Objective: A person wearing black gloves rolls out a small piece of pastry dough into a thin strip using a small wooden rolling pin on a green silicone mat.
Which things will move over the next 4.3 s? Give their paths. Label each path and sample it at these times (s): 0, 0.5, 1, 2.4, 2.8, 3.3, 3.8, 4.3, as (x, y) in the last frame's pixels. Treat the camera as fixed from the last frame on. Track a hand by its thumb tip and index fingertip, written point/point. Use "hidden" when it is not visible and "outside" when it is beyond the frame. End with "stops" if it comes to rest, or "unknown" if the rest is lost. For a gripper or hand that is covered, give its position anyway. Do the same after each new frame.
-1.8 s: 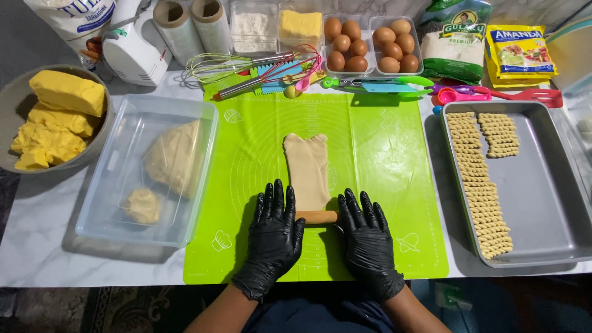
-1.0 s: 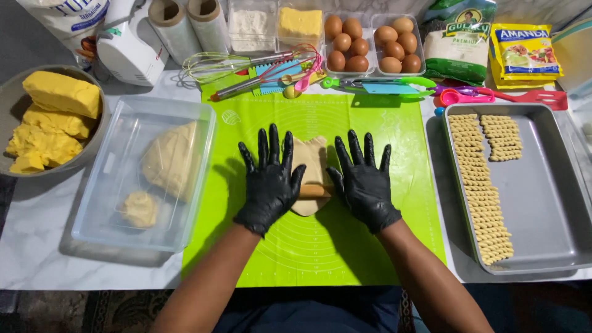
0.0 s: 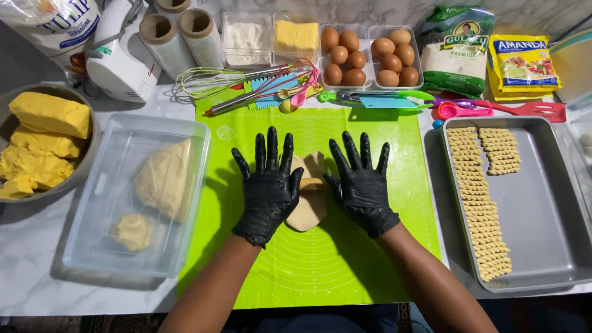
small wooden rolling pin: (312, 184) (308, 167) (309, 155) (333, 142) (309, 209) (310, 190) (313, 203) (312, 205)
left hand: (300, 166)/(292, 134) (301, 132)/(290, 109) (298, 102)/(282, 79) (273, 147)/(275, 134) (295, 198)/(287, 169) (301, 161)/(290, 131) (300, 183)/(289, 152) (298, 186)/(287, 155)
right hand: (327, 174)/(331, 139) (321, 138)/(325, 109) (324, 117)/(331, 87) (363, 158)/(357, 144) (329, 215)/(325, 204) (330, 166)/(337, 140) (332, 193)/(341, 165) (332, 193)/(341, 162)

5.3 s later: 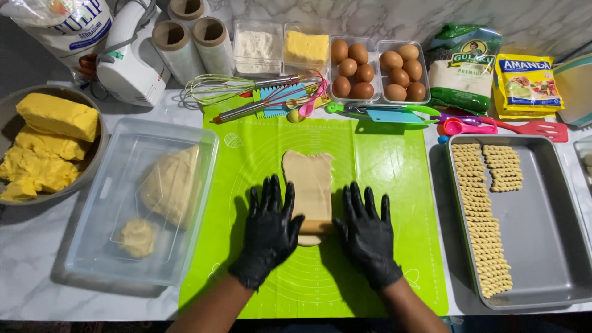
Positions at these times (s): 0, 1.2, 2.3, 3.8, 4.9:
small wooden rolling pin: (316, 227) (315, 200) (314, 176) (315, 156) (316, 148)
left hand: (305, 216)/(292, 181) (305, 186)/(295, 152) (311, 143)/(294, 108) (311, 116)/(288, 82) (310, 106)/(289, 76)
right hand: (336, 220)/(345, 188) (333, 188)/(340, 156) (332, 147)/(347, 119) (331, 121)/(346, 92) (331, 116)/(347, 87)

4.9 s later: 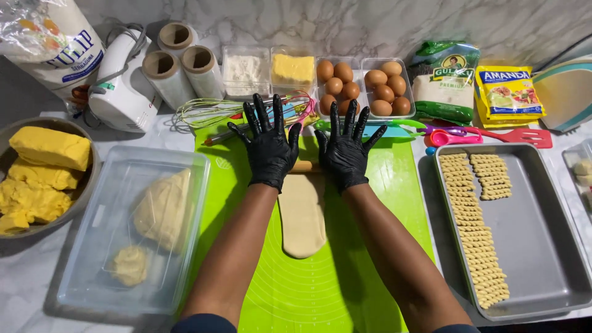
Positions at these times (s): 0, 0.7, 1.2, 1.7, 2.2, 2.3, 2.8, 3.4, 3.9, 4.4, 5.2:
small wooden rolling pin: (307, 166) (313, 202) (312, 230) (312, 230) (311, 230) (310, 225) (309, 241) (309, 262) (308, 251) (309, 261) (309, 245)
left hand: (300, 126)/(278, 99) (304, 173)/(293, 154) (302, 207)/(293, 177) (300, 215)/(289, 188) (302, 208)/(289, 181) (298, 198)/(284, 172) (292, 225)/(280, 198) (291, 254)/(279, 223) (293, 232)/(277, 207) (293, 248)/(276, 221) (296, 218)/(274, 190)
right hand: (321, 135)/(335, 107) (335, 167)/(337, 151) (335, 211)/(341, 188) (333, 218)/(340, 192) (329, 208)/(337, 182) (328, 199)/(337, 176) (331, 226)/(335, 200) (329, 257)/(333, 228) (330, 242)/(334, 216) (329, 256)/(335, 226) (326, 224)/(338, 194)

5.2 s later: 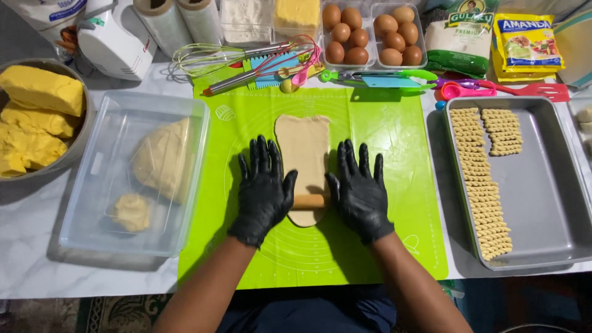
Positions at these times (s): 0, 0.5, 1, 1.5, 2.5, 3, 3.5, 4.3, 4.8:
small wooden rolling pin: (310, 201) (316, 190) (312, 179) (311, 173) (308, 164) (309, 159) (308, 145) (308, 135) (307, 124)
left hand: (297, 172)/(273, 145) (297, 163)/(273, 135) (293, 150)/(273, 122) (292, 139)/(273, 116) (293, 142)/(276, 112) (293, 130)/(276, 100) (297, 99)/(280, 79) (293, 84)/(276, 60) (298, 89)/(284, 76)
right hand: (327, 179)/(339, 150) (342, 165)/(361, 133) (338, 148)/(356, 123) (334, 140)/(353, 109) (329, 145)/(338, 113) (331, 139)/(343, 106) (331, 112)/(346, 82) (328, 98)/(341, 69) (330, 100)/(338, 79)

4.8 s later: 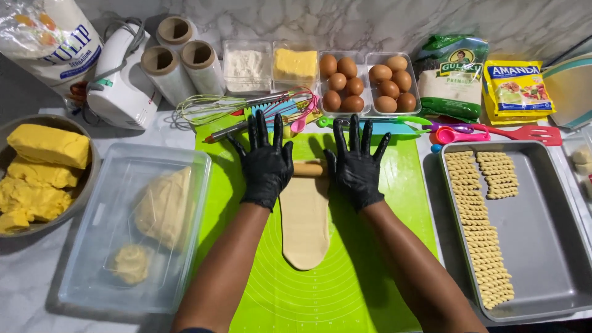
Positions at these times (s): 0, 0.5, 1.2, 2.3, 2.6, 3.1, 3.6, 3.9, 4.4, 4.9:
small wooden rolling pin: (308, 169) (308, 158) (308, 169) (307, 194) (309, 218) (313, 224) (312, 246) (312, 249) (312, 254) (315, 274)
left hand: (298, 138)/(285, 123) (292, 123)/(278, 98) (291, 150)/(275, 124) (301, 160)/(289, 131) (300, 199)/(291, 168) (303, 207)/(283, 178) (300, 214)/(288, 182) (300, 230)/(292, 196) (298, 234)/(287, 202) (296, 269)/(281, 237)
right hand: (330, 146)/(338, 125) (326, 130)/(336, 99) (325, 162)/(334, 131) (323, 162)/(330, 133) (322, 202)/(332, 171) (330, 206)/(340, 175) (332, 219)/(339, 188) (333, 234)/(340, 205) (331, 241)/(338, 210) (331, 275)/(340, 241)

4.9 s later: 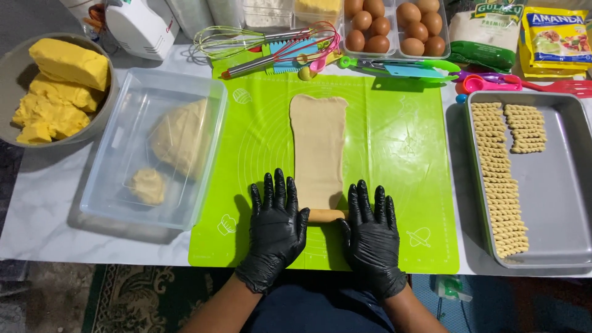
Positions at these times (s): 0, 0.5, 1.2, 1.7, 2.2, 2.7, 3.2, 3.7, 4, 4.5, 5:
small wooden rolling pin: (324, 216) (323, 226) (327, 105) (326, 105) (325, 98) (325, 109) (326, 119) (324, 125) (322, 134) (320, 144) (323, 145)
left hand: (306, 210)/(293, 177) (306, 231)/(295, 193) (314, 86)/(309, 55) (319, 82)/(321, 48) (321, 70)/(321, 36) (320, 92)/(320, 59) (318, 116)/(312, 92) (313, 98)/(315, 64) (315, 115)/(318, 85) (310, 132)/(307, 105) (313, 125)/(317, 87)
right hand: (340, 219)/(352, 186) (355, 237)/(346, 213) (346, 113)/(346, 98) (345, 102)/(346, 84) (338, 73)/(347, 43) (340, 98)/(345, 68) (340, 115)/(341, 91) (338, 90)/(348, 56) (341, 113)/(348, 81) (339, 135)/(344, 106) (342, 119)/(353, 89)

